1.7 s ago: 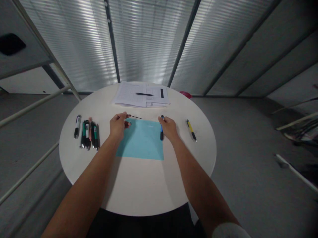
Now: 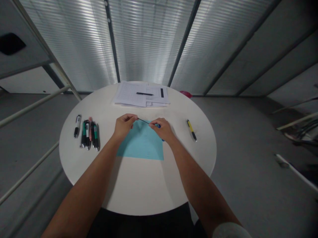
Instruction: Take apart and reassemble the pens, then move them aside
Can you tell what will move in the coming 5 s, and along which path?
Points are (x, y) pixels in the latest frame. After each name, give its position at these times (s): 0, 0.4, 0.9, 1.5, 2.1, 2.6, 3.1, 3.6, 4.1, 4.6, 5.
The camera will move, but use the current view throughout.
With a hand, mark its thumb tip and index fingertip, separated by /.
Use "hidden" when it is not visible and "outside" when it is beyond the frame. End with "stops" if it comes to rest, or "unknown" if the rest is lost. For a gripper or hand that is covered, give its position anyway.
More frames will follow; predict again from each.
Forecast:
blue pen barrel with black grip: (158, 126) (158, 126) (158, 126) (158, 126) (158, 126) (161, 128) (160, 128) (164, 116) (164, 118) (154, 125) (154, 126)
left hand: (137, 117)/(137, 118) (136, 123)/(137, 121) (133, 123)/(135, 118) (115, 115)/(117, 112) stops
right hand: (149, 125)/(149, 126) (155, 122)/(154, 122) (152, 124)/(151, 124) (167, 115)/(164, 115) (163, 119)/(161, 117) (159, 127)/(160, 120) (158, 126)/(156, 119) (164, 117)/(164, 112) (163, 120)/(158, 118) (152, 127)/(152, 126) (151, 127)/(152, 126)

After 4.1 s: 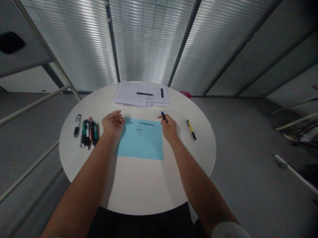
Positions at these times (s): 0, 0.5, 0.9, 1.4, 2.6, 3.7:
blue pen barrel with black grip: (164, 118) (155, 125) (155, 126) (156, 124) (152, 124) (151, 124)
left hand: (117, 115)/(118, 112) (118, 115)/(119, 112) (118, 115)/(119, 112) (118, 115)/(120, 112) (142, 122)/(142, 122) (144, 122)/(145, 122)
right hand: (163, 120)/(158, 118) (152, 127)/(152, 126) (152, 127)/(152, 126) (154, 125)/(153, 124) (148, 125)/(147, 122) (149, 125)/(145, 118)

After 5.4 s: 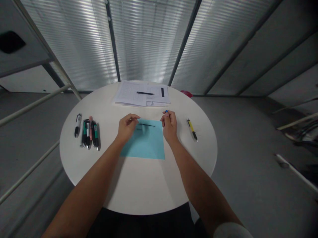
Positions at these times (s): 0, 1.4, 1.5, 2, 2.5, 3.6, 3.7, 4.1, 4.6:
blue pen barrel with black grip: (163, 113) (158, 120) (157, 120) (153, 124) (155, 125) (156, 124) (156, 124) (160, 120) (161, 118)
thin ink refill: (148, 125) (147, 117) (146, 117) (145, 121) (142, 119) (144, 119) (144, 119) (153, 115) (156, 114)
left hand: (137, 121)/(139, 119) (126, 117)/(129, 117) (132, 118)/(135, 119) (139, 117)/(140, 122) (134, 113)/(136, 115) (135, 114)/(136, 116) (135, 114)/(137, 117) (141, 121)/(143, 121) (139, 126)/(141, 121)

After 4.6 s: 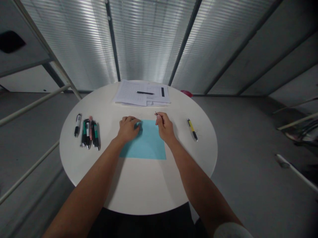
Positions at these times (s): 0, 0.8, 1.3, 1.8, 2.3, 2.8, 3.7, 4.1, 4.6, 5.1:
blue pen barrel with black grip: (161, 118) (161, 118) (161, 118) (159, 122) (155, 125) (155, 126) stops
thin ink refill: (157, 114) (157, 114) (157, 114) (154, 118) (150, 122) hidden hidden hidden hidden hidden
small pen spring: (142, 130) (144, 130) (145, 131) (143, 130) (143, 124) (146, 122) hidden hidden hidden hidden
left hand: (139, 126)/(141, 121) (144, 131)/(142, 129) (144, 131)/(143, 130) (142, 130)/(143, 129) (142, 125)/(143, 125) (145, 123)/(146, 122) stops
right hand: (159, 116)/(156, 115) (159, 117)/(156, 115) (159, 117)/(156, 116) (155, 119)/(152, 119) (150, 123)/(147, 122) (149, 124)/(145, 123) (149, 125)/(144, 123) stops

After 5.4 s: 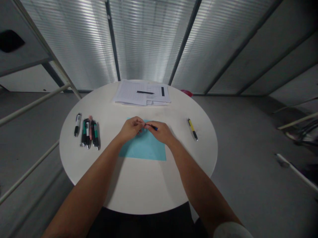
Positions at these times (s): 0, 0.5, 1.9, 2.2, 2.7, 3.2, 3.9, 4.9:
blue pen barrel with black grip: (154, 128) (154, 127) (164, 118) (161, 119) (159, 121) (164, 119) (156, 124) (154, 126)
silver cone pen tip: hidden hidden hidden hidden (134, 122) (143, 120) (146, 121) (146, 123)
left hand: (146, 124)/(144, 125) (148, 125)/(145, 127) (134, 122)/(132, 121) (133, 123)/(132, 123) (137, 121)/(137, 120) (143, 118)/(143, 117) (147, 122)/(146, 121) (147, 124)/(147, 124)
right hand: (147, 127)/(144, 125) (147, 127)/(147, 127) (160, 115)/(159, 117) (157, 118)/(156, 119) (154, 118)/(153, 115) (159, 116)/(156, 113) (150, 123)/(146, 122) (147, 126)/(145, 124)

